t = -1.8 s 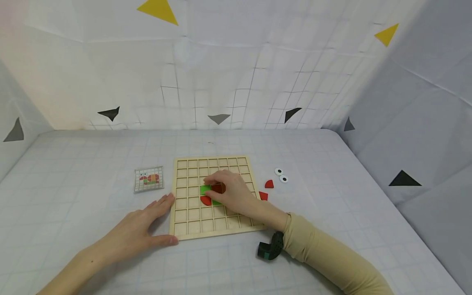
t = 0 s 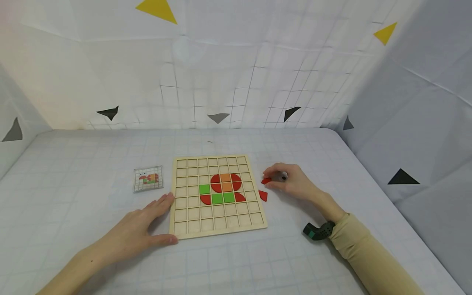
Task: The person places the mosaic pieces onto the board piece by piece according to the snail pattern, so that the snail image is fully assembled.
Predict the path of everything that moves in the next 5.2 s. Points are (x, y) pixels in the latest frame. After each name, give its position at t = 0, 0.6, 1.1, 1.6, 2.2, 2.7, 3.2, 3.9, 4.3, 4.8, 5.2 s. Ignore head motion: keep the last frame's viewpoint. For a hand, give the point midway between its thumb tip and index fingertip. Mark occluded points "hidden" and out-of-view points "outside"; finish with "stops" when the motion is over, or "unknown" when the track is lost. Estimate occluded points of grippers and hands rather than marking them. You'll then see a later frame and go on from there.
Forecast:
red quarter-circle tile: (266, 180) (264, 179) (262, 179) (262, 179) (253, 177) (224, 177) (208, 178) (203, 179) stops
right hand: (270, 181) (268, 181) (268, 180) (266, 179) (256, 177) (226, 176) (209, 178) (207, 177) (211, 176) (253, 178) (267, 186)

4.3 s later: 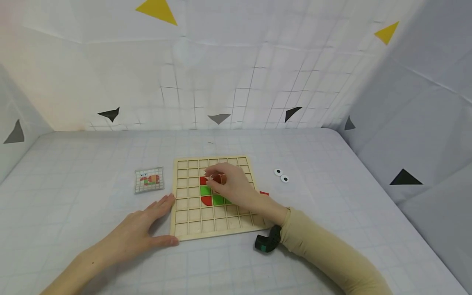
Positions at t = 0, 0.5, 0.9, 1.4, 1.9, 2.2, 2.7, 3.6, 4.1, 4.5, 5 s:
red quarter-circle tile: (265, 193) (265, 193) (265, 193) (263, 193) (263, 191) (263, 190) (261, 180) (220, 180) (202, 181) (196, 182) (194, 181)
right hand: (212, 177) (254, 179) (268, 187) (267, 192) (268, 191) (269, 191) (266, 180) (223, 180) (206, 179) (200, 179) (199, 180)

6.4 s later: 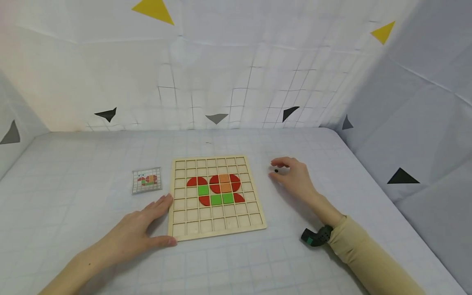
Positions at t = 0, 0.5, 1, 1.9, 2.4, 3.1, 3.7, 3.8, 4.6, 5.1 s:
round white eye piece: (276, 170) (276, 170) (276, 170) (246, 173) (212, 175) (202, 170) stops
right hand: (275, 169) (279, 169) (280, 169) (249, 173) (214, 174) (204, 169) (207, 170) (211, 170) (279, 174) (287, 177)

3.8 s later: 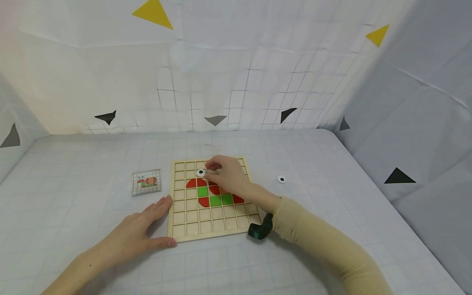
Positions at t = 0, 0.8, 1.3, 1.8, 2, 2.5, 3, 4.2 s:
round white eye piece: (281, 179) (281, 179) (281, 178) (278, 178) (274, 178) (262, 174) (226, 170) (190, 173)
right hand: (211, 171) (277, 175) (285, 178) (284, 178) (280, 177) (267, 174) (231, 170) (194, 172)

